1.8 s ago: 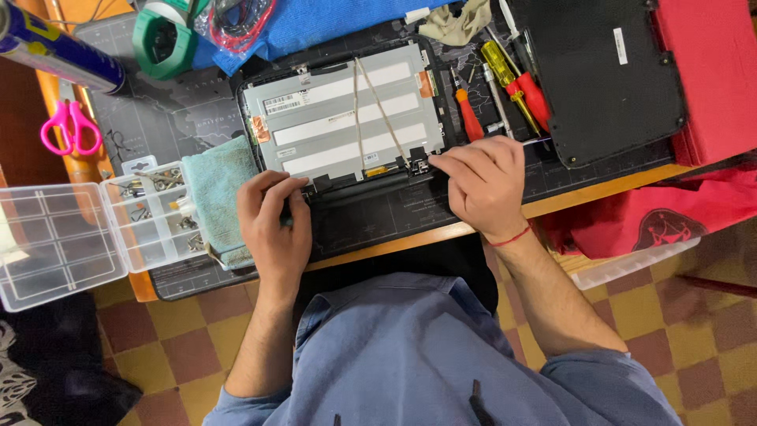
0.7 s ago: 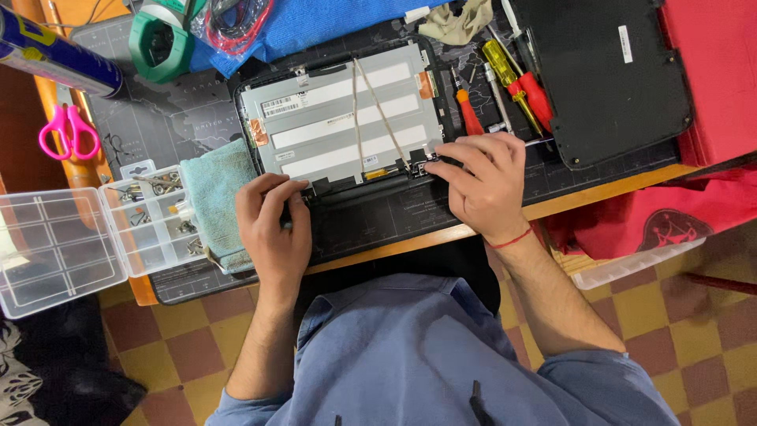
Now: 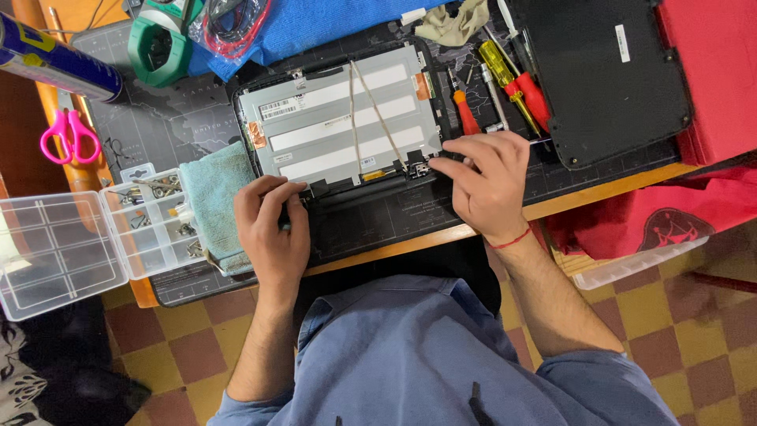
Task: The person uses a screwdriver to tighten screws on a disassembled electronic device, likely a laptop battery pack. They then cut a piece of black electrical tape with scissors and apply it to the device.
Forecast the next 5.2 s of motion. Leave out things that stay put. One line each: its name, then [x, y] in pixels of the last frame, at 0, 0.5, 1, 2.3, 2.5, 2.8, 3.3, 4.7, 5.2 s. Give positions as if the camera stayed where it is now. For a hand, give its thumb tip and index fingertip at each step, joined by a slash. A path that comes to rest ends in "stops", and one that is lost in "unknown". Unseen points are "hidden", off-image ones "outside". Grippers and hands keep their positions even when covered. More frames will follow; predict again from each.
blue spray can with red cap: [57, 62] [57, 62] [57, 62] [57, 62] [57, 62] [38, 55] [34, 108] [34, 114] [34, 114]
left hand: [288, 193]/[301, 185] [288, 196]/[297, 189] [262, 224]/[260, 232] [179, 242]/[168, 226] [179, 242]/[172, 224] [181, 239]/[174, 221] [175, 239]/[171, 226] [177, 243]/[172, 229] [180, 243]/[174, 229]
right hand: [468, 157]/[430, 163] [461, 157]/[429, 173] [381, 198]/[355, 206] [73, 41]/[73, 34] [75, 21]/[56, 9] [50, 95]/[8, 23] [24, 144]/[16, 99] [89, 1]/outside outside

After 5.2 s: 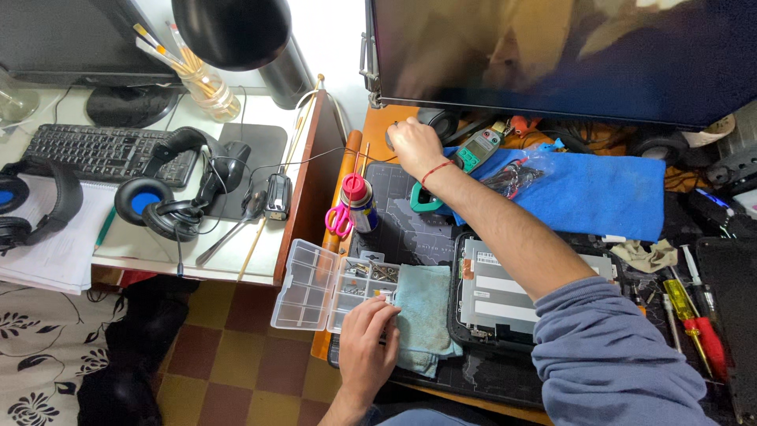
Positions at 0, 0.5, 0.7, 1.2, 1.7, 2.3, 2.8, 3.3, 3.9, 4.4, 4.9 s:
black electrical tape roll: [392, 137] [385, 149] [395, 170] [391, 186] [391, 186] [391, 186] [390, 185] [429, 190] [515, 331] [516, 352] [443, 306]
small silver metal piece: hidden hidden hidden hidden [390, 182] [391, 159] stops
left hand: [394, 321]/[398, 309] [392, 320]/[397, 309] [393, 321]/[399, 310] [394, 320]/[400, 310] [394, 320]/[400, 309] [395, 319]/[401, 309] [395, 318]/[400, 309] [395, 319]/[400, 308] [470, 335]/[484, 318] [504, 350]/[505, 338] [421, 339]/[424, 335]
right hand: [402, 144]/[396, 140] [392, 162]/[388, 154] [402, 182]/[397, 175] [392, 195]/[395, 191] [395, 180]/[390, 177] [399, 148]/[390, 149] [391, 208]/[386, 172] [440, 215]/[421, 173] [516, 356]/[517, 306] [509, 378]/[513, 328] [448, 333]/[437, 283]

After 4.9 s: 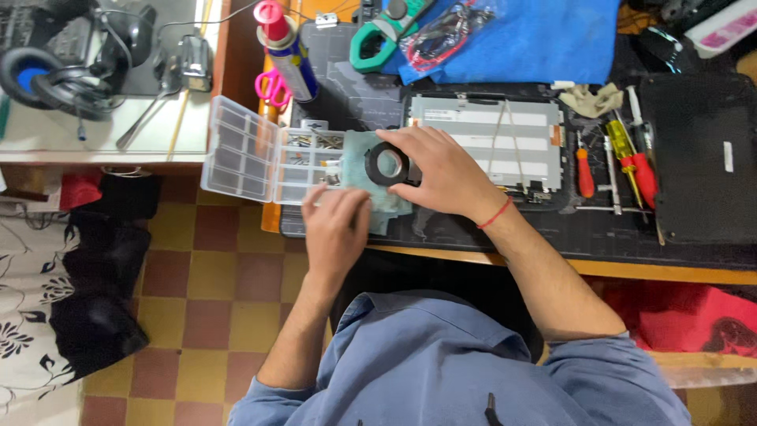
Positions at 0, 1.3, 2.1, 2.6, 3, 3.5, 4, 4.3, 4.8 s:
blue spray can with red cap: [289, 57] [308, 17] [311, 23] stops
black electrical tape roll: [387, 164] [374, 164] [374, 164] [374, 164] [374, 164] [374, 164] [374, 164] [377, 163] [417, 192]
pink-handled scissors: [273, 85] [273, 85] [273, 85] [270, 90] [275, 97] [290, 102] [422, 131] [445, 151] [435, 153]
left hand: [367, 200]/[369, 194] [340, 190]/[343, 177] [338, 189]/[342, 178] [336, 191]/[339, 184] [336, 190]/[339, 185] [337, 191]/[341, 187] [350, 186]/[352, 177] [386, 185]/[381, 163] [427, 211]/[425, 174]
right hand: [392, 188]/[377, 134] [294, 41]/outside [307, 76]/[312, 73] [279, 107]/[263, 88] [283, 116]/[261, 88] [286, 106]/[289, 98] [424, 135]/[423, 139] [454, 158]/[475, 166] [450, 170]/[456, 185]

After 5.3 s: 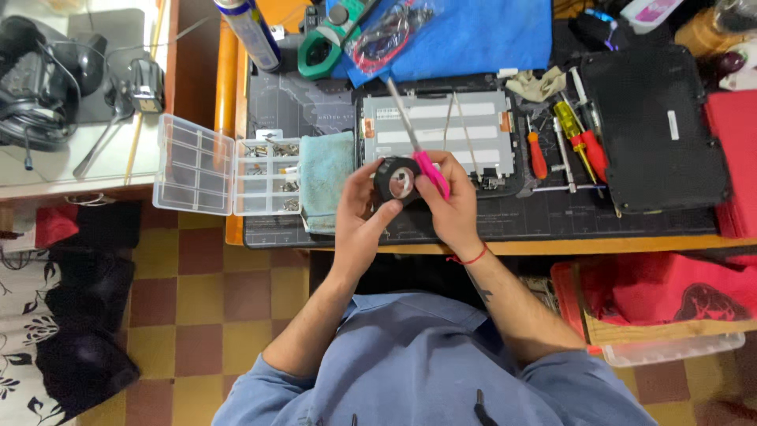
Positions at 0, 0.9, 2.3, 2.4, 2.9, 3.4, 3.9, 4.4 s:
black electrical tape roll: [397, 180] [411, 198] [389, 204] [387, 204] [380, 201] [372, 195] [367, 192] [364, 192]
pink-handled scissors: [422, 159] [451, 168] [427, 161] [421, 163] [411, 170] [400, 184] [394, 188] [388, 186]
left hand: [402, 205]/[375, 162] [410, 206]/[418, 180] [389, 212]/[399, 184] [387, 211]/[396, 182] [379, 205]/[371, 182] [361, 186]/[357, 180] [350, 176]/[351, 173] [344, 176]/[344, 174]
right hand: [422, 177]/[443, 195] [428, 188]/[435, 162] [409, 194]/[412, 154] [403, 193]/[406, 155] [392, 198]/[398, 166] [382, 216]/[390, 179] [376, 207]/[385, 181] [368, 206]/[379, 180]

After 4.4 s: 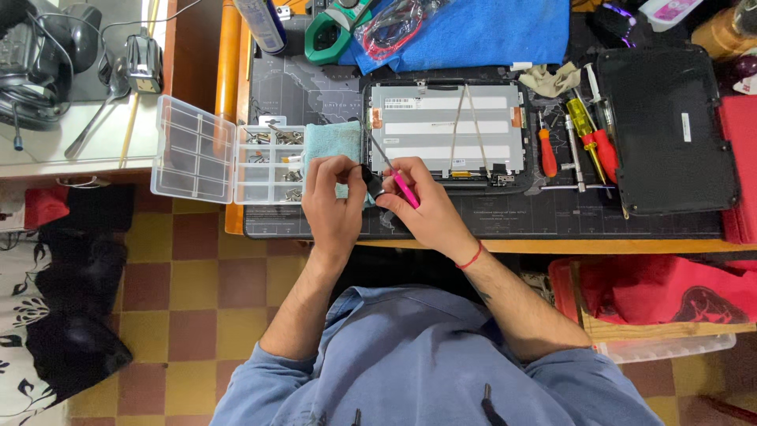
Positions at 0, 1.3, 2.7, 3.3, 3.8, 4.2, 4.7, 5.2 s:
black electrical tape roll: [370, 183] [360, 192] [357, 195] [358, 193] [336, 192] [330, 192] [324, 192] [336, 197]
pink-handled scissors: [397, 179] [435, 174] [418, 196] [415, 193] [406, 197] [400, 179] [382, 168] [386, 154]
left hand: [352, 166]/[352, 165] [347, 157]/[354, 158] [357, 171]/[347, 142] [362, 172]/[342, 152] [357, 180]/[343, 174] [348, 181]/[336, 175] [340, 186]/[329, 169] [353, 195]/[338, 168]
right hand: [376, 199]/[387, 172] [433, 183]/[420, 174] [438, 214]/[423, 197] [437, 209]/[420, 193] [423, 210]/[405, 194] [410, 200]/[395, 175] [388, 194]/[379, 157] [367, 184]/[374, 150]

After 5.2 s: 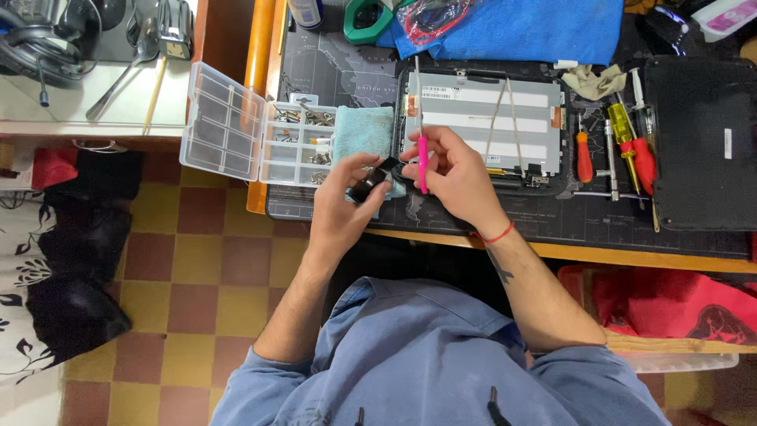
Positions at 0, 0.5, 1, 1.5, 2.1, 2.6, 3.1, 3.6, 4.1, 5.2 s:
black electrical tape roll: [368, 185] [369, 185] [378, 179] [376, 184] [366, 169] [372, 172] [373, 170] [371, 173] [372, 172] [340, 177]
pink-handled scissors: [422, 144] [409, 142] [419, 143] [432, 140] [438, 145] [447, 208] [431, 201] [433, 194] [433, 193] [365, 185]
cut strip of black tape: hidden hidden hidden [396, 166] [398, 150] [389, 150] [391, 145] [389, 143] [388, 142] [339, 141]
left hand: [385, 184]/[373, 155] [391, 184]/[375, 158] [392, 172]/[384, 153] [394, 174]/[385, 162] [384, 153]/[385, 151] [369, 148]/[374, 142] [367, 145]/[388, 143] [370, 151]/[388, 135] [372, 153]/[386, 130] [334, 171]/[323, 131]
right hand: [400, 174]/[409, 140] [394, 168]/[397, 131] [399, 163]/[410, 127] [411, 158]/[425, 124] [418, 169]/[431, 133] [446, 238]/[441, 209] [432, 231]/[422, 202] [433, 225]/[422, 197] [434, 221]/[425, 196] [371, 190]/[374, 186]

